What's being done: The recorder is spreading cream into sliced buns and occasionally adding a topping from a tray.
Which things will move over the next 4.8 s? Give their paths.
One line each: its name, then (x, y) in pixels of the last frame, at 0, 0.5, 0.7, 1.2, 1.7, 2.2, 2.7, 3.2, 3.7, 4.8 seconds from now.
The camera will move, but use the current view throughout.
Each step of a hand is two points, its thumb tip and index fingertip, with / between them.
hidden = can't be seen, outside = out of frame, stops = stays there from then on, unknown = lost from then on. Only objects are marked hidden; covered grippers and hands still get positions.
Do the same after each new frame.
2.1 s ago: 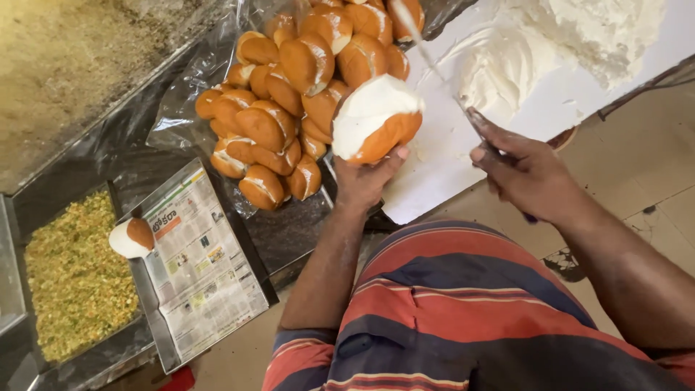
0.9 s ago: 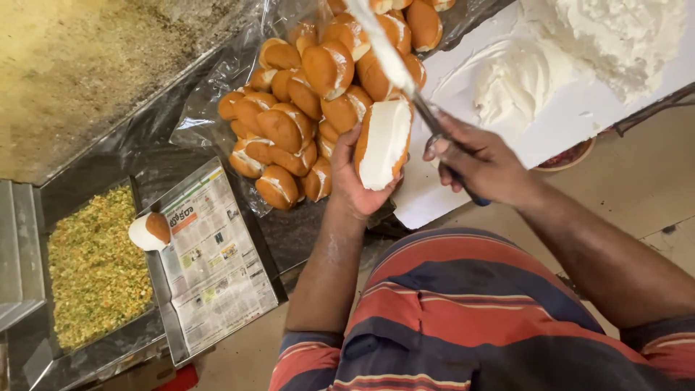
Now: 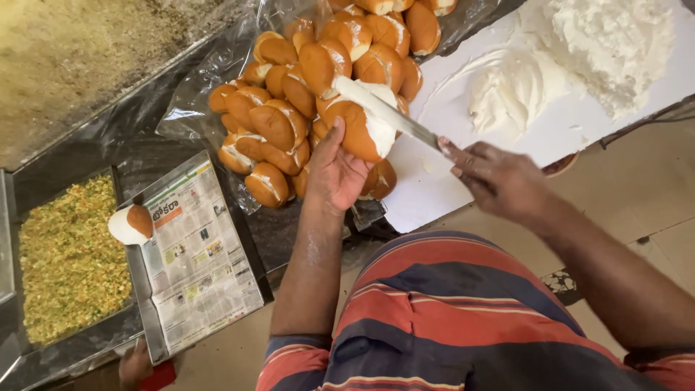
icing spatula with blue handle: (418, 133) (434, 114) (436, 127) (362, 136) (406, 126) (390, 162) (393, 172) (378, 145) (402, 129) (329, 229)
sliced cream bun: (362, 123) (341, 116) (341, 128) (342, 150) (334, 163) (326, 155) (321, 148) (319, 151) (287, 155) (214, 203)
left hand: (339, 121)/(359, 106) (321, 134)/(343, 113) (357, 156)/(343, 122) (385, 170)/(348, 130) (312, 159)/(318, 140) (303, 153)/(327, 137) (296, 150)/(318, 136) (309, 149)/(328, 131) (309, 170)/(298, 143) (245, 196)/(224, 190)
right hand: (458, 180)/(439, 149) (458, 170)/(451, 134) (455, 167)/(449, 135) (399, 196)/(384, 148) (431, 174)/(411, 170) (421, 186)/(397, 160) (430, 191)/(416, 169) (426, 187)/(400, 160) (421, 164)/(414, 125) (381, 257)/(364, 238)

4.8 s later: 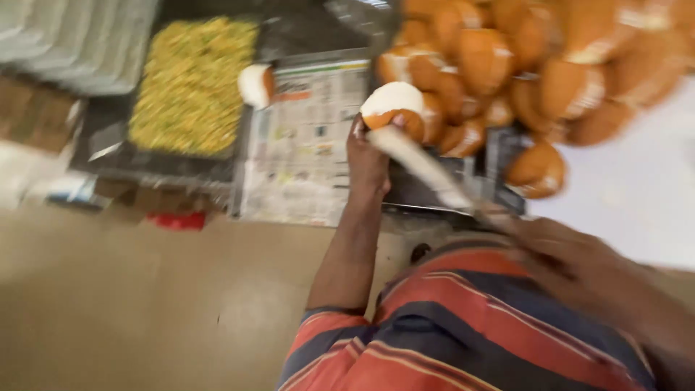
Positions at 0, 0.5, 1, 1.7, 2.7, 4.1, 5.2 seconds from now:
icing spatula with blue handle: (469, 203) (566, 186) (633, 174) outside (630, 209) (625, 135) (632, 140)
sliced cream bun: (393, 111) (276, 76) (265, 72) (296, 80) stops
sliced cream bun: (460, 137) (460, 137) (460, 137) (481, 109) outside outside outside
left hand: (402, 121)/(377, 101) (299, 81)/(278, 92) (298, 80)/(259, 101) (422, 120)/(394, 104) (540, 124)/(571, 129) (552, 81)/(581, 94) (541, 91)/(564, 79)

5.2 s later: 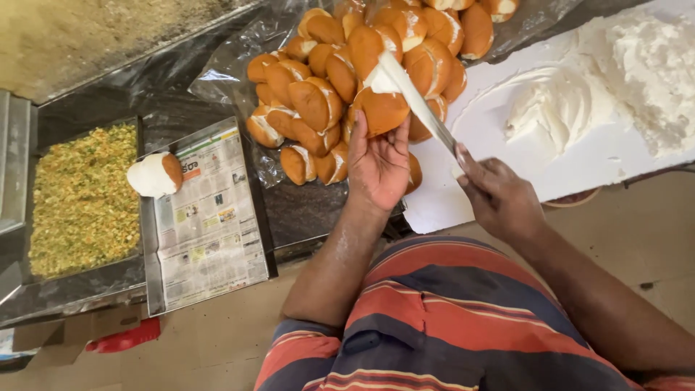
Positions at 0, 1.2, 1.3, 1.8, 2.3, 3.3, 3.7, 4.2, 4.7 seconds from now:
icing spatula with blue handle: (438, 128) (413, 114) (398, 124) (417, 132) (414, 161) (413, 121) (408, 131) (353, 175) (396, 162)
sliced cream bun: (382, 103) (390, 131) (387, 129) (358, 131) (345, 135) (340, 116) (358, 133) (347, 133) (313, 135)
left hand: (359, 113)/(375, 97) (419, 165)/(407, 140) (419, 161)/(408, 140) (338, 131)/(342, 113) (315, 131)/(348, 122) (319, 139)/(334, 121) (382, 159)/(339, 114) (387, 162)/(328, 121) (336, 153)/(301, 132)
right hand: (463, 185)/(460, 147) (437, 188)/(433, 144) (428, 193)/(419, 141) (445, 194)/(425, 152) (443, 189)/(429, 160) (440, 168)/(429, 143) (425, 173)/(415, 139) (402, 218)/(377, 182) (415, 189)/(402, 164)

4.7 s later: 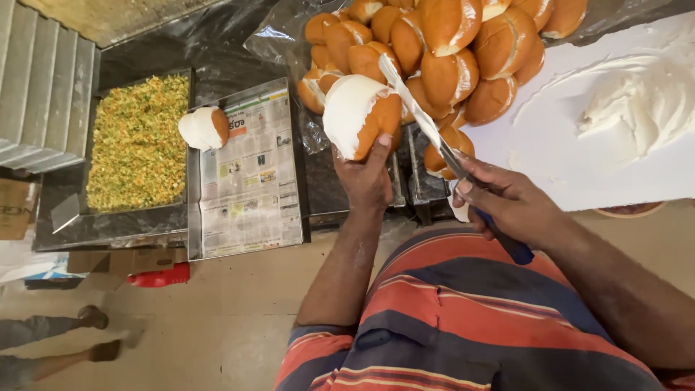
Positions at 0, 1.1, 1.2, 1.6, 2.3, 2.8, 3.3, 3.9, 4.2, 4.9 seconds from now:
icing spatula with blue handle: (447, 154) hidden hidden hidden (644, 176) (669, 187) (580, 165) (587, 158) (578, 164) (627, 155)
sliced cream bun: (362, 117) (231, 119) stops
sliced cream bun: (374, 64) (374, 64) (374, 64) (374, 64) (381, 68) (465, 105) (507, 146) (505, 137) (517, 112) (488, 98)
left hand: (384, 139)/(349, 113) (247, 120)/(224, 136) (246, 120)/(221, 140) (284, 121)/(267, 123) (379, 80)/(348, 70) (421, 97)/(440, 81) (475, 116)/(500, 120) (476, 106)/(503, 107) (493, 87)/(510, 92) (459, 75)/(470, 78)
right hand: (465, 185)/(453, 157) (604, 207)/(590, 235) (605, 216)/(600, 244) (609, 213)/(609, 225) (645, 218)/(661, 195) (688, 226)/(683, 200) (598, 218)/(597, 180) (638, 214)/(618, 177) (611, 215)/(600, 197) (663, 183)/(641, 160)

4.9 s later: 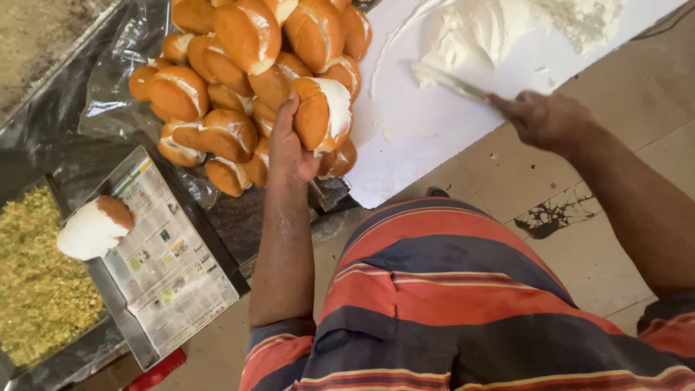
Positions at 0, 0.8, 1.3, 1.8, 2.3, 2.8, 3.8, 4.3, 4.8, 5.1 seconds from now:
icing spatula with blue handle: (481, 96) (445, 125) (416, 137) (393, 108) (403, 120) (394, 107) (401, 63) (507, 96) (498, 97) (524, 85)
sliced cream bun: (320, 113) (332, 102) (316, 86) (317, 81) (314, 100) (322, 113) (336, 119) (397, 81) (434, 65) (439, 48)
left hand: (291, 96)/(308, 89) (291, 94)/(323, 84) (280, 89)/(306, 74) (285, 101)/(313, 79) (328, 126)/(318, 93) (360, 139)/(293, 93) (300, 105)/(331, 90) (356, 63)/(387, 59) (421, 62)/(436, 54) (403, 63)/(425, 47)
right hand: (518, 110)/(494, 94) (469, 152)/(455, 135) (453, 160)/(429, 142) (433, 156)/(417, 129) (433, 168)/(422, 118) (419, 150)/(405, 104) (416, 122)/(404, 75) (508, 151)/(497, 125) (508, 160)/(508, 118) (520, 151)/(529, 111)

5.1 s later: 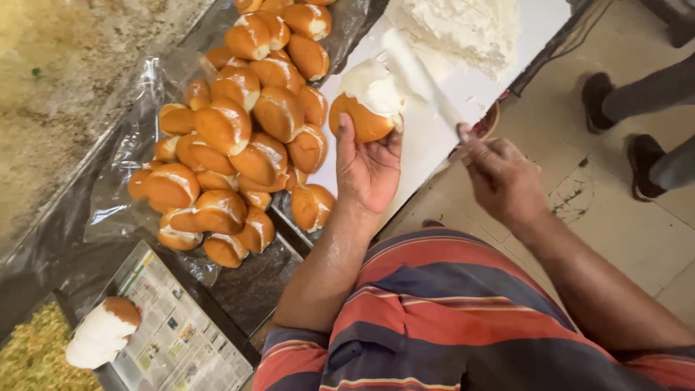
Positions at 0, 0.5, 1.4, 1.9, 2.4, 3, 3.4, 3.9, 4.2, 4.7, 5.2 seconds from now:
icing spatula with blue handle: (448, 113) (404, 127) (370, 198) hidden hidden (464, 129) (476, 114) (460, 122) (454, 158) (396, 178) (405, 146)
sliced cream bun: (366, 102) (350, 142) (184, 257) (137, 291) (119, 305) (131, 288) stops
sliced cream bun: (224, 127) (224, 127) (224, 127) (224, 127) (224, 127) (224, 127) (217, 124) (289, 160) (328, 161) (302, 176) (314, 171)
left hand: (342, 119)/(360, 102) (384, 165)/(320, 120) (195, 258)/(188, 253) (157, 278)/(151, 301) (150, 273)/(136, 321) (206, 147)/(197, 149) (236, 124)/(207, 130) (267, 175)/(279, 144) (324, 167)/(316, 149) (284, 171)/(321, 153) (296, 157)/(316, 141)
right hand: (466, 166)/(457, 132) (423, 175)/(411, 135) (412, 229)/(384, 207) unknown

